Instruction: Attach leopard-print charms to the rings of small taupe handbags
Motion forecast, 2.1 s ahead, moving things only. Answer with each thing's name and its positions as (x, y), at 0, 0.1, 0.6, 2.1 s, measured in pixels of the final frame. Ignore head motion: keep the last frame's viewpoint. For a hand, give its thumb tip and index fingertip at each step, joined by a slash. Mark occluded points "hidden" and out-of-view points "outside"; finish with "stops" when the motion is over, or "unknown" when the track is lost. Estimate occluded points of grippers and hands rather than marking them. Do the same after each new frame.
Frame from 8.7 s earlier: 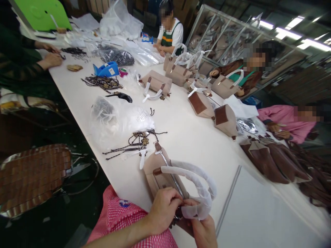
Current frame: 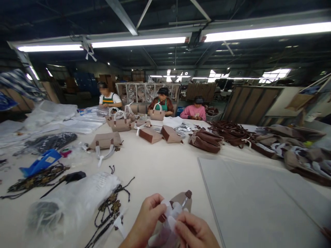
small taupe handbag with wrapped handles: (173, 219) (173, 220) (167, 217) (170, 225)
white wrapping strip: (170, 214) (168, 213) (163, 208) (161, 207)
left hand: (166, 207)/(165, 210) (166, 206)/(164, 211) (161, 203)/(159, 212) (158, 206)/(162, 209)
right hand: (174, 220)/(177, 235) (169, 213)/(174, 228) (160, 207)/(168, 221) (161, 197)/(160, 202)

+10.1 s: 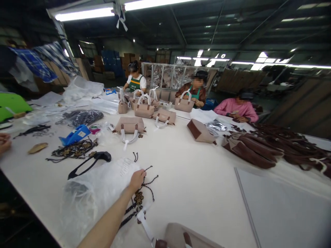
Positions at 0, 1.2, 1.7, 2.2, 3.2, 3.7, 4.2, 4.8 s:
leopard-print charm with cord: (140, 189) hidden outside outside outside outside outside hidden

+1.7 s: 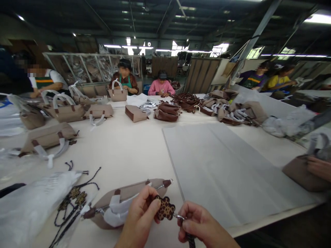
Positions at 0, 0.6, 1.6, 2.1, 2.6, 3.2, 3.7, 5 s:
small taupe handbag with wrapped handles: (126, 205) (126, 205) (126, 205) (126, 205) (126, 205) (126, 205) (126, 205) (134, 204)
leopard-print charm with cord: (167, 209) (177, 222) (175, 217) (172, 221) (172, 223) (175, 243) (168, 247) (152, 215)
left hand: (161, 198)/(158, 203) (167, 217)/(169, 205) (170, 211)/(166, 219) (169, 208)/(168, 226) (171, 215)/(169, 233) (171, 221)/(169, 231) (171, 224)/(167, 234) (149, 202)/(149, 197)
right hand: (181, 225)/(183, 222) (186, 214)/(182, 220) (173, 222)/(175, 216) (172, 213)/(173, 221) (170, 235)/(167, 222) (174, 216)/(174, 222) (171, 234)/(168, 226) (151, 214)/(152, 213)

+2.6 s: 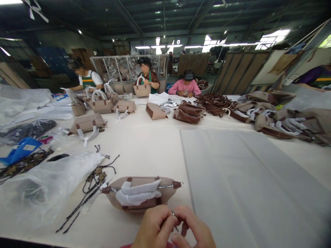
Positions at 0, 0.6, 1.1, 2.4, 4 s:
leopard-print charm with cord: (174, 222) (174, 241) (166, 242) (157, 208) (156, 198)
left hand: (175, 215)/(171, 232) (175, 221)/(171, 229) (173, 223)/(168, 231) (156, 195)/(158, 192) unknown
right hand: (172, 234)/(170, 220) (179, 217)/(178, 223) (173, 233)/(171, 224) (157, 207)/(158, 207) (165, 190)/(163, 198)

